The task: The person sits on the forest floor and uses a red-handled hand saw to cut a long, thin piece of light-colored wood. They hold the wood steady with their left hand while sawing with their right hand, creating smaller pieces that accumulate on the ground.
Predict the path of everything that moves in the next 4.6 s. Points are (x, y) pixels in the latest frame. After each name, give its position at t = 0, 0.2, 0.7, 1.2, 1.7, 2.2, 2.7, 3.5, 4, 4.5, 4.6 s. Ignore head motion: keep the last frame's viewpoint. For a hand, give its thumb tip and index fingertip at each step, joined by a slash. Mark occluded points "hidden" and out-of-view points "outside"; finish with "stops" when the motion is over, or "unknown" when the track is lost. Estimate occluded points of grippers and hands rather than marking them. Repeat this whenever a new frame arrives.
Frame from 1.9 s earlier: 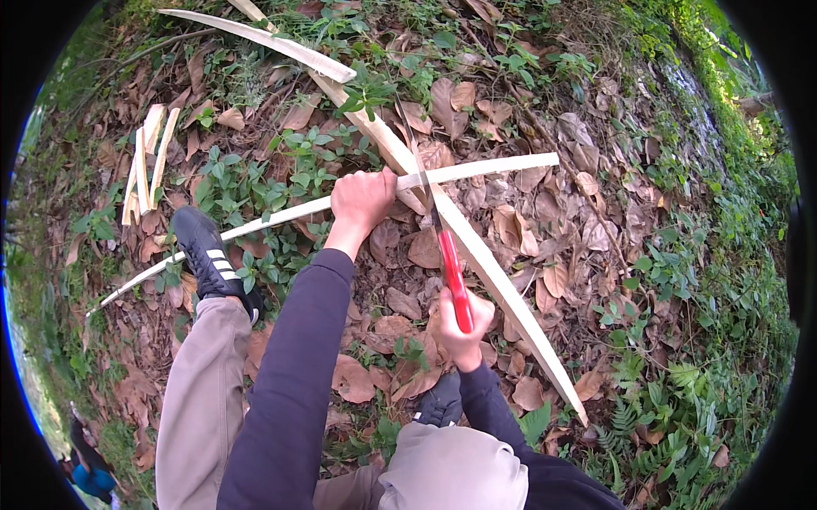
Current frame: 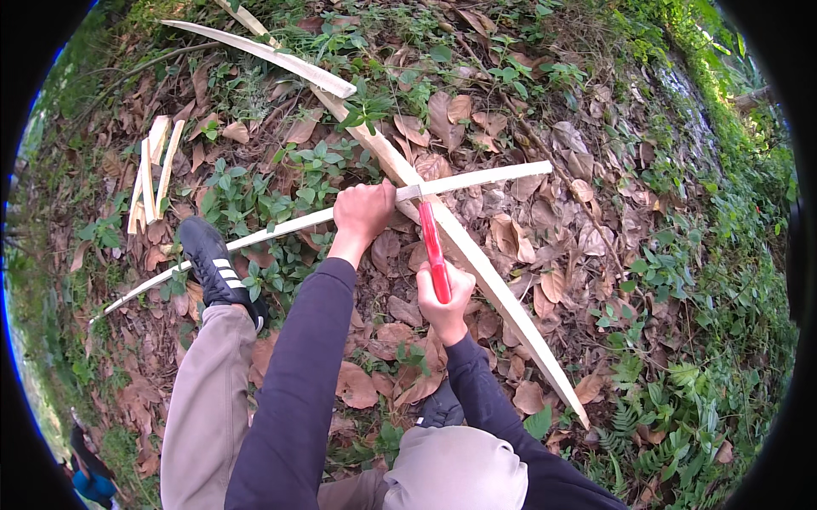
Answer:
red-handled hand saw: (424, 204) (454, 295) (453, 271) (453, 281) (449, 280) (454, 292) (452, 301) (441, 203) (426, 204) (424, 204) (425, 214)
right hand: (427, 278)/(429, 278) (450, 341)/(448, 339) (455, 324)/(455, 326) (449, 329)/(449, 331) (455, 330)/(458, 337) (451, 340)/(454, 350) (454, 348)/(469, 361) (433, 270)/(440, 282) (427, 268)/(439, 282) (426, 270)/(433, 281) (429, 280)/(435, 289)

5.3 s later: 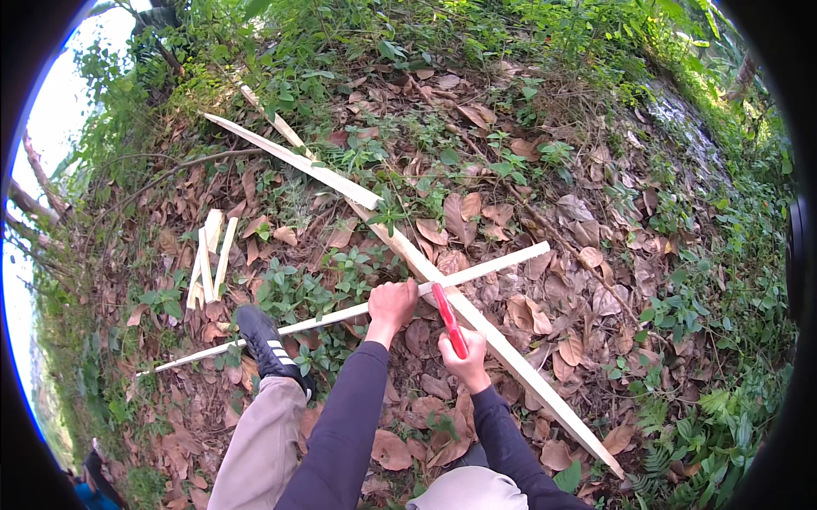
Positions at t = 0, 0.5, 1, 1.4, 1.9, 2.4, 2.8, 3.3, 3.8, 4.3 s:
red-handled hand saw: (437, 286) (446, 295) (442, 314) (448, 307) (450, 316) (449, 318) (445, 291) (459, 349) (458, 344) (447, 319)
right hand: (442, 338)/(446, 342) (453, 352)/(461, 363) (448, 369)/(451, 373) (458, 366)/(468, 376) (456, 370)/(464, 379) (457, 375)/(465, 386) (447, 353)/(452, 363) (463, 400)/(468, 405) (460, 399)/(467, 407) (455, 377)/(457, 381)

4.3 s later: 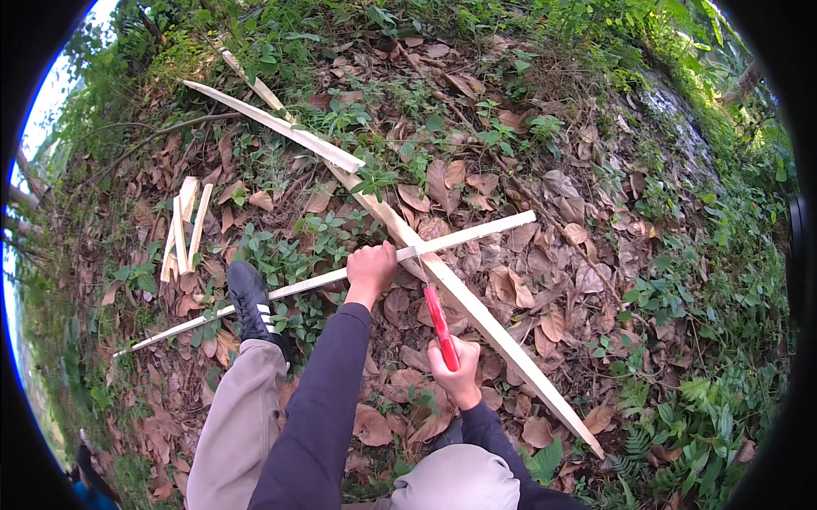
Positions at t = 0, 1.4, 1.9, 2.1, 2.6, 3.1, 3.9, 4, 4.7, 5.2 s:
red-handled hand saw: (429, 287) (446, 321) (442, 317) (444, 310) (430, 281) (436, 300) (445, 281) (447, 286) (458, 310) (453, 290)
long thin wood strip: (334, 275) (334, 273) (337, 273) (335, 273) (334, 275) (339, 283) (344, 276) (347, 280) (352, 272) (349, 272)
left hand: (389, 242)/(383, 260) (387, 239)/(381, 256) (386, 242)/(380, 259) (388, 240)/(382, 257) (387, 242)/(381, 259) (393, 257)/(388, 270) (401, 242)/(394, 261) (405, 244)/(397, 263) (404, 246)/(400, 259) (402, 244)/(398, 256)
right hand: (437, 349)/(439, 353) (451, 387)/(453, 391) (447, 377)/(448, 377) (448, 362)/(458, 374) (438, 347)/(441, 351) (441, 356)/(446, 362) (449, 340)/(458, 350) (450, 344)/(459, 354) (459, 363)/(464, 371) (454, 346)/(462, 356)

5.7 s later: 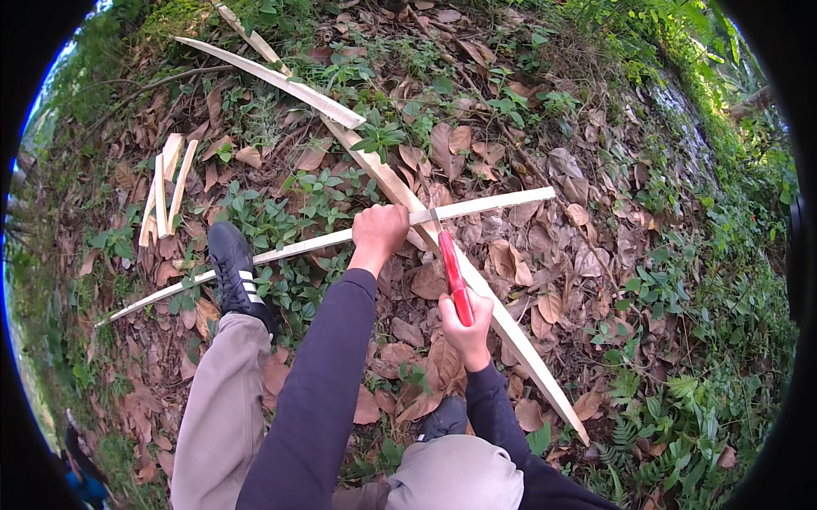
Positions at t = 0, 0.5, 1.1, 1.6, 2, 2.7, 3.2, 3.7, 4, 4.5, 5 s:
red-handled hand saw: (444, 233) (449, 276) (444, 243) (443, 230) (443, 245) (462, 289) (450, 283) (419, 258) (428, 246) (433, 238) (440, 262)
long thin wood strip: (340, 237) (338, 239) (338, 237) (340, 236) (332, 235) (338, 239) (331, 232) (300, 215) (321, 196) (310, 230) (326, 227)
left hand: (396, 212)/(391, 223) (399, 210)/(392, 227) (398, 210)/(391, 224) (398, 211)/(391, 225) (395, 212)/(389, 223) (400, 210)/(393, 223) (390, 201)/(380, 216) (353, 180)/(341, 188) (353, 173)/(341, 178) (370, 201)/(364, 199) (382, 194)/(373, 205)
right hand: (447, 309)/(449, 315) (450, 337)/(457, 347) (450, 310)/(456, 322) (444, 305)/(454, 318) (447, 314)/(456, 325) (458, 346)/(471, 357) (446, 339)/(455, 349) (394, 323)/(408, 331) (405, 312)/(418, 320) (418, 306)/(430, 314) (444, 332)/(452, 341)

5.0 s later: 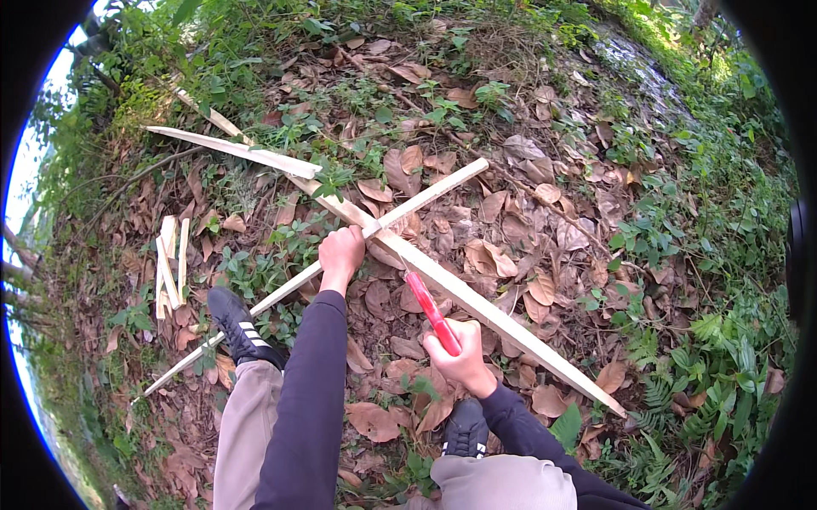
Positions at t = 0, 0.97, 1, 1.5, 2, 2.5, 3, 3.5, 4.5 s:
red-handled hand saw: (408, 274) (433, 292) (433, 294) (426, 303) (436, 308) (440, 309) (433, 304) (407, 264) (399, 260)
left hand: (354, 228)/(350, 241) (364, 227)/(358, 234) (367, 229)/(359, 234) (370, 251)/(360, 251) (367, 248)/(357, 246) (365, 245)/(358, 244) stops
right hand: (428, 337)/(439, 344) (452, 357)/(468, 367) (451, 357)/(468, 367) (443, 368)/(456, 376) (452, 369)/(461, 373) (454, 364)/(461, 367) (448, 356)/(458, 363) (429, 321)/(442, 330) (423, 323)/(432, 329)

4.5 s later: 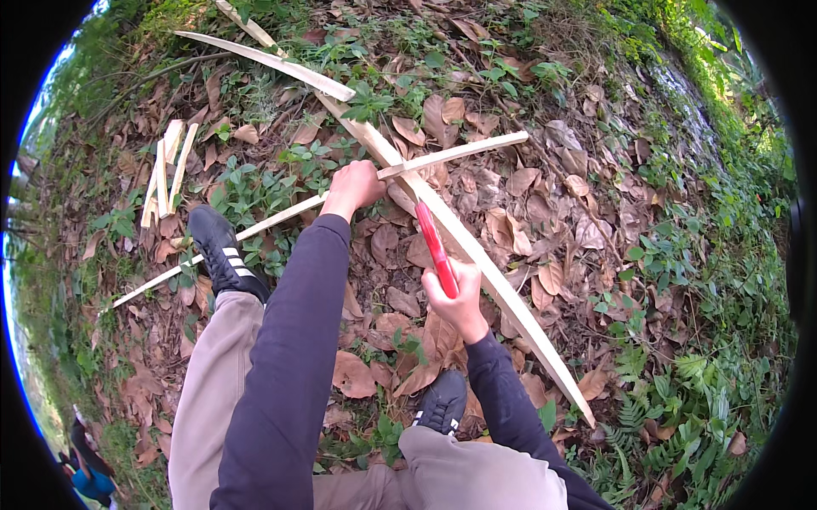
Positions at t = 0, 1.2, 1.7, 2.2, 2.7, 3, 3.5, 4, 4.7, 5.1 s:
red-handled hand saw: (421, 205) (430, 217) (424, 211) (410, 204) (413, 184) (437, 255) (433, 255) (439, 253) (406, 186) (407, 180)
long thin wood strip: (317, 200) (316, 205) (313, 206) (299, 209) (301, 207) stops
right hand: (432, 278)/(439, 287) (437, 278)/(444, 286) (432, 273)/(441, 283) (421, 265)/(436, 278) (423, 244)/(436, 258) (440, 311)/(449, 321) (437, 308)/(447, 317) (442, 310)/(451, 320) (419, 260)/(429, 272) (422, 250)/(434, 265)

